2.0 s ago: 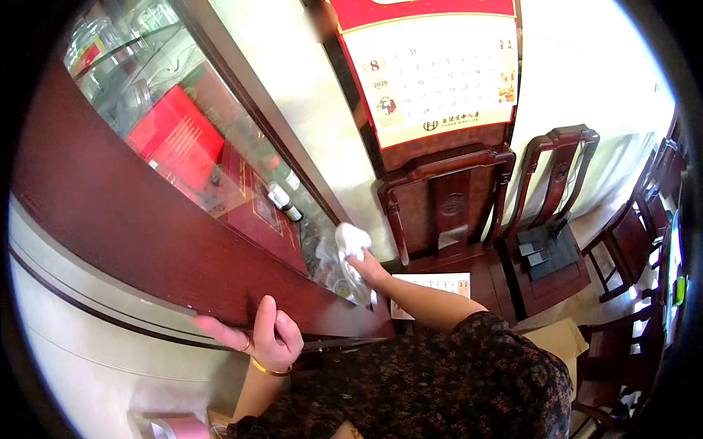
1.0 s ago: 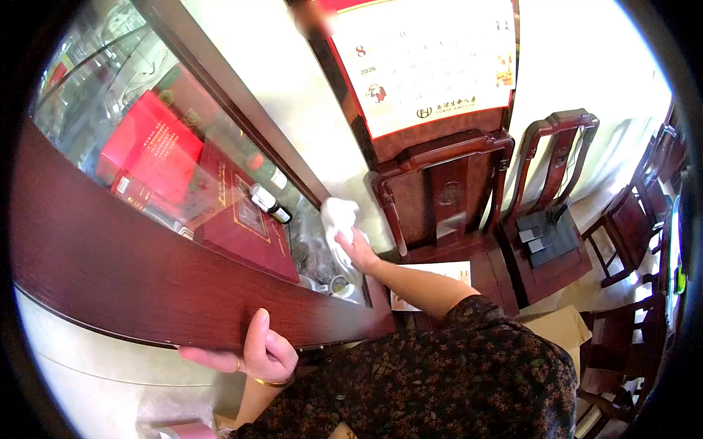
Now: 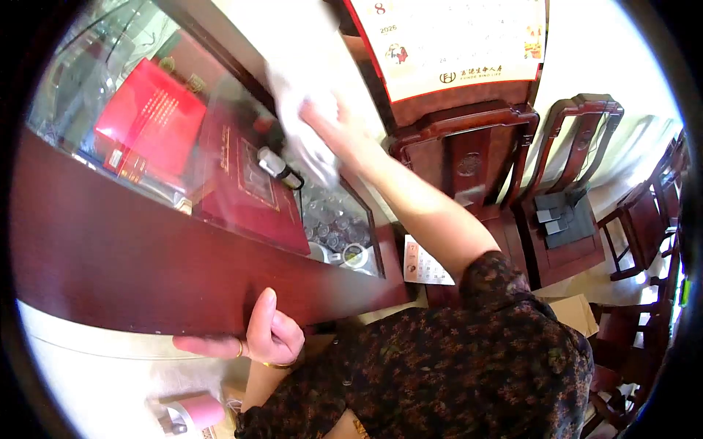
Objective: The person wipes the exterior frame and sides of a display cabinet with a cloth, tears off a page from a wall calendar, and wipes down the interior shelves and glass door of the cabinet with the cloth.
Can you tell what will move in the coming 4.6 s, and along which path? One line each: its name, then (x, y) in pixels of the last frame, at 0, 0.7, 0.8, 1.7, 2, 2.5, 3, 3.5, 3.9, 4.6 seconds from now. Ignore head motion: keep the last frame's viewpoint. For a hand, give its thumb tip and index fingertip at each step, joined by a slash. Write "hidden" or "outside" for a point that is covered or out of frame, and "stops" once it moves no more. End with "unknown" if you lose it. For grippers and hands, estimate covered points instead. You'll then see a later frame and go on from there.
white cloth: (304, 121) (377, 224) (383, 236) (294, 231) (121, 229) (336, 337) (174, 413) (99, 317) (197, 338) (49, 322)
left hand: (261, 317)/(247, 286) (269, 324)/(260, 306) (267, 322)/(259, 300) (274, 317)/(240, 305) (293, 350)/(227, 329) (292, 388)/(240, 352) outside/(135, 391) (84, 321)/(58, 329) (208, 341)/(165, 343) unknown
right hand: (303, 110)/(307, 95) (378, 229)/(367, 221) (382, 240)/(372, 233) (304, 280)/(303, 222) (194, 308)/(138, 206) (334, 379)/(330, 333) outside/(185, 390) (262, 325)/(224, 291) (263, 327)/(227, 295) (287, 313)/(274, 260)

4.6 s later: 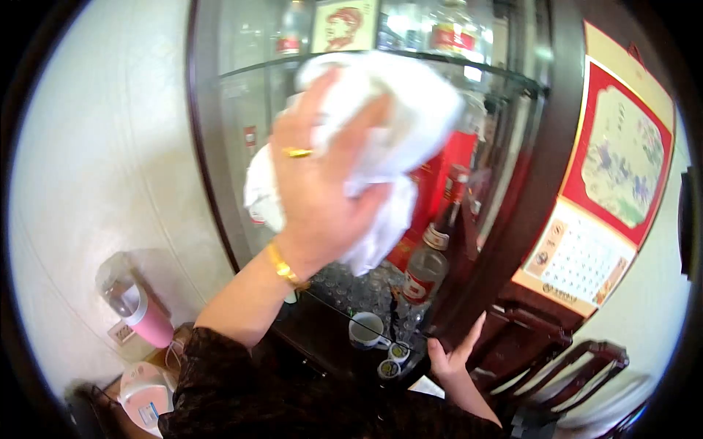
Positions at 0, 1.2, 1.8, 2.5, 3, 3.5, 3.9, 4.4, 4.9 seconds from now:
white cloth: (368, 143) hidden hidden (191, 117) (249, 235) (324, 301) (336, 351) (270, 257) (286, 330)
left hand: (373, 168)/(382, 107) outside outside (193, 101)/(180, 98) (251, 226)/(234, 218) (340, 315)/(309, 289) (340, 356)/(339, 345) (276, 259)/(251, 245) (267, 308)/(270, 305)
right hand: (428, 341)/(473, 308) (428, 343)/(476, 313) (430, 337)/(476, 306) (428, 337)/(473, 305) (427, 339)/(472, 303) (426, 337)/(472, 303) (427, 337)/(472, 302) (440, 343)/(493, 324) (454, 332)/(493, 311)

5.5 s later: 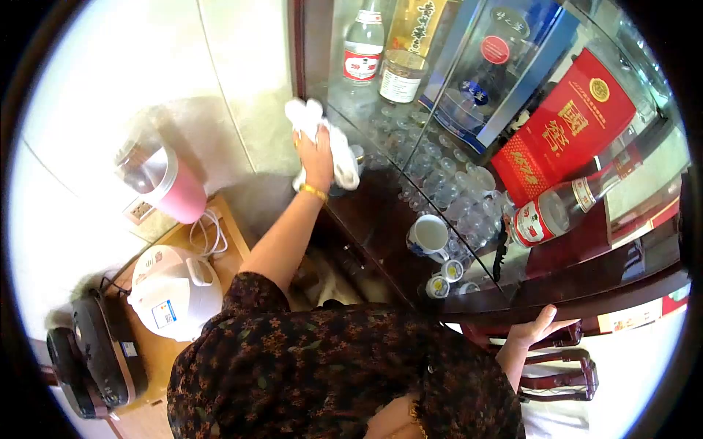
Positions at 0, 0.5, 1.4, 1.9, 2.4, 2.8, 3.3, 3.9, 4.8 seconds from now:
white cloth: (327, 145) (331, 224) (370, 283) (365, 279) (345, 251) (358, 257) (419, 296) hidden hidden
left hand: (324, 128)/(316, 120) (323, 201)/(313, 202) (362, 269)/(354, 266) (360, 267)/(351, 260) (329, 232)/(323, 228) (355, 253)/(353, 249) (422, 271)/(429, 273) unknown
right hand: (549, 305)/(580, 300) (556, 305)/(583, 299) (571, 313)/(570, 291) (575, 323)/(575, 298) (576, 325)/(577, 305) (576, 333)/(571, 312) (544, 301)/(580, 306) (541, 298)/(590, 290) (540, 302)/(584, 291)

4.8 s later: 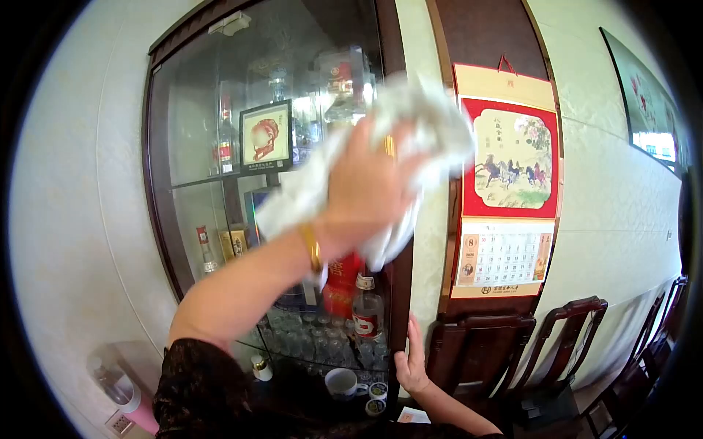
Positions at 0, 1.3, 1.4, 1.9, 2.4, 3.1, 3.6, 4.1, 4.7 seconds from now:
white cloth: (390, 159) (178, 64) (167, 77) (149, 156) (185, 310) (223, 312) (325, 297) (316, 385) (301, 365)
left hand: (419, 181)/(433, 152) (186, 37)/(181, 32) (172, 53)/(167, 47) (145, 121)/(132, 107) (177, 298)/(167, 291) (224, 306)/(213, 294) (375, 307)/(363, 277) (324, 394)/(321, 379) (314, 369)/(302, 349)
right hand: (390, 353)/(409, 319) (392, 357)/(424, 334) (393, 356)/(425, 332) (398, 353)/(432, 332) (407, 352)/(439, 332) (399, 353)/(425, 330) (404, 354)/(420, 330) stops

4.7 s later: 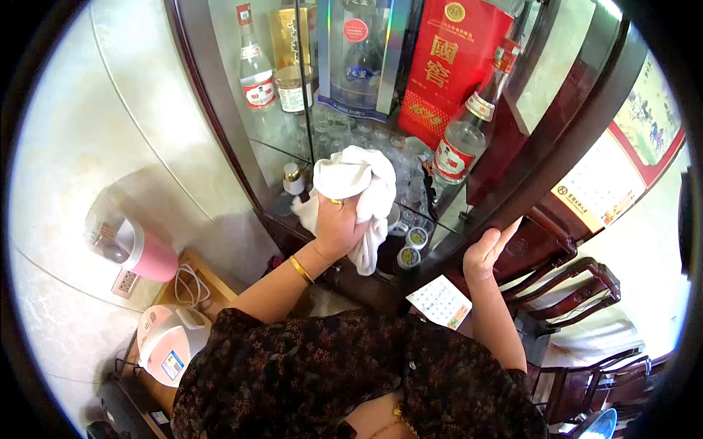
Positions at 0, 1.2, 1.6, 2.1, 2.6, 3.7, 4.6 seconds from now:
white cloth: (357, 195) (330, 230) (328, 232) (330, 237) (337, 241) (247, 276) (292, 221)
glass cabinet door: (439, 77) (460, 61) (459, 62) (466, 60) (468, 50) (479, 51) (613, 230)
glass cabinet door: (266, 66) (266, 66) (266, 66) (266, 66) (264, 46) (231, 52) (269, 88)
left hand: (373, 204)/(365, 172) (328, 219)/(306, 189) (329, 221)/(305, 187) (329, 221)/(305, 186) (335, 226)/(310, 187) (257, 250)/(274, 253) (312, 190)/(319, 176)
right hand: (493, 227)/(520, 202) (329, 89)/(303, 57) (328, 85)/(309, 48) (333, 90)/(312, 54) (330, 91)/(313, 50) (253, 133)/(209, 89) unknown

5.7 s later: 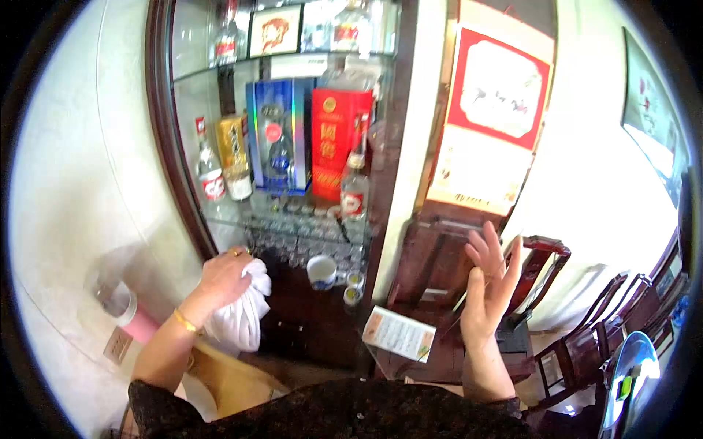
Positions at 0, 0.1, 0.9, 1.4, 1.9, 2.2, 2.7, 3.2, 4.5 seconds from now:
white cloth: (244, 307) (259, 297) hidden (534, 4) (437, 353) (594, 361) (378, 46) outside (437, 178)
glass cabinet door: (461, 165) (475, 163) (487, 94) (490, 121) (470, 178) (480, 127) (489, 108) (496, 97) (470, 117)
glass cabinet door: (198, 137) (196, 132) (181, 114) stops
left hand: (244, 277)/(247, 260) (254, 267)/(257, 251) (470, 201)/(483, 123) (465, 231)/(491, 181) (444, 222)/(472, 188) (477, 275)/(500, 188) (317, 32)/(348, 15) outside (455, 203)/(460, 143)
right hand: (486, 271)/(524, 237) (493, 275)/(539, 247) unknown

